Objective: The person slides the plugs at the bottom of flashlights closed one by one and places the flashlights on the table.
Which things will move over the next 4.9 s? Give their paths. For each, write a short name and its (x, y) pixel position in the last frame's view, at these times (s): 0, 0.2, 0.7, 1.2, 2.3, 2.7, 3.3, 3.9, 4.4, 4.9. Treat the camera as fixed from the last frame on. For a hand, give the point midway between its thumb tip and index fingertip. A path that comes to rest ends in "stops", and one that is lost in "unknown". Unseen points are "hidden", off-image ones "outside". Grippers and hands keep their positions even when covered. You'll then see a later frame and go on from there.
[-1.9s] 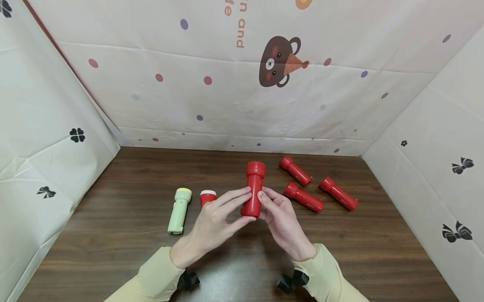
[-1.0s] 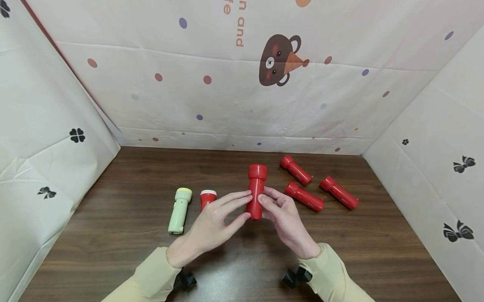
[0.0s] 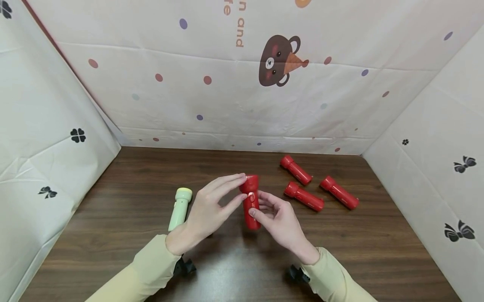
red plastic flashlight: (251, 202) (251, 203) (250, 204) (248, 205) (240, 204) (238, 205) (236, 208) stops
left hand: (248, 190) (248, 190) (249, 191) (247, 190) (237, 190) (234, 193) stops
right hand: (254, 203) (253, 205) (252, 207) (250, 207) (240, 206) (237, 208) (236, 212) stops

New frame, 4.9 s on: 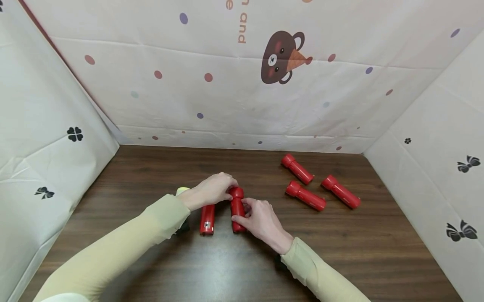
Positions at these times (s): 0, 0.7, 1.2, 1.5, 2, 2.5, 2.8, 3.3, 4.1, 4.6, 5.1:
left hand: (236, 196) (236, 196) (236, 196) (237, 196) (241, 193) (251, 190) (256, 190) (267, 192) (281, 194) (296, 195) (306, 198)
right hand: (237, 213) (236, 214) (237, 214) (237, 214) (241, 213) (257, 207) (267, 205) (285, 201) (315, 200) (324, 203) (328, 206)

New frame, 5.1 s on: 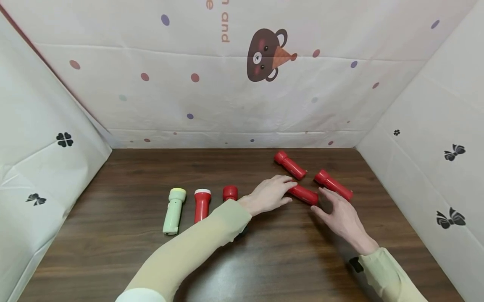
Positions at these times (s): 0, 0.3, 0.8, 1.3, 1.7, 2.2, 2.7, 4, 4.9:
red plastic flashlight: (299, 192) (299, 192) (299, 192) (299, 192) (299, 192) (298, 187) (291, 182) (264, 183) (238, 192)
left hand: (297, 193) (298, 191) (303, 193) (302, 194) (299, 194) (300, 189) (296, 185) (268, 186) (242, 197)
right hand: (320, 200) (323, 201) (324, 202) (322, 200) (319, 200) (318, 194) (315, 188) (288, 190) (261, 203)

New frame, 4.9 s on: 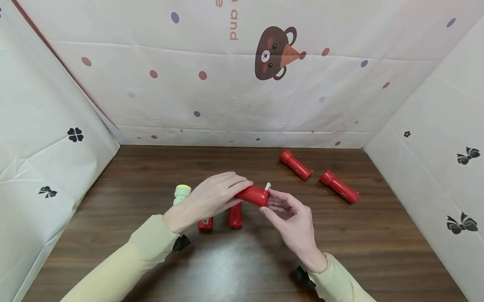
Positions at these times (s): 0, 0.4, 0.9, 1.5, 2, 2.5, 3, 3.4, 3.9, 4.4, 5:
red plastic flashlight: (244, 190) (237, 194) (236, 197) (239, 199) (240, 199) stops
right hand: (266, 202) (262, 206) (266, 206) (266, 207) (266, 206) (266, 208) (266, 208) (265, 210) stops

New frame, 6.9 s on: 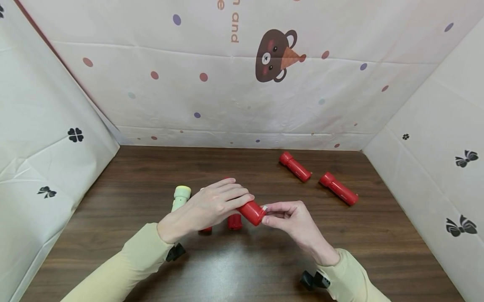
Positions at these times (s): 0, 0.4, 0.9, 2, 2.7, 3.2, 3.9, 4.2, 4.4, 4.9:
red plastic flashlight: (243, 202) (243, 201) (243, 201) (244, 200) (245, 201) (248, 201) (252, 202) (254, 202) stops
left hand: (247, 204) (247, 202) (247, 201) (247, 203) (249, 206) (252, 206) (256, 209) (259, 209) stops

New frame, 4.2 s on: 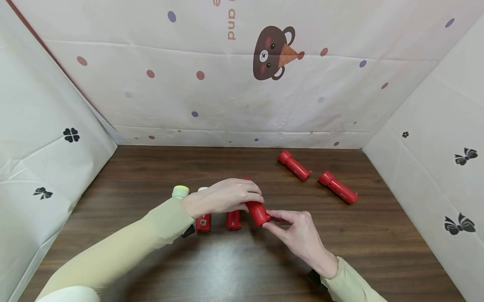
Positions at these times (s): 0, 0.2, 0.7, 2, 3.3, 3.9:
red plastic flashlight: (253, 202) (254, 202) (256, 203) (261, 207) stops

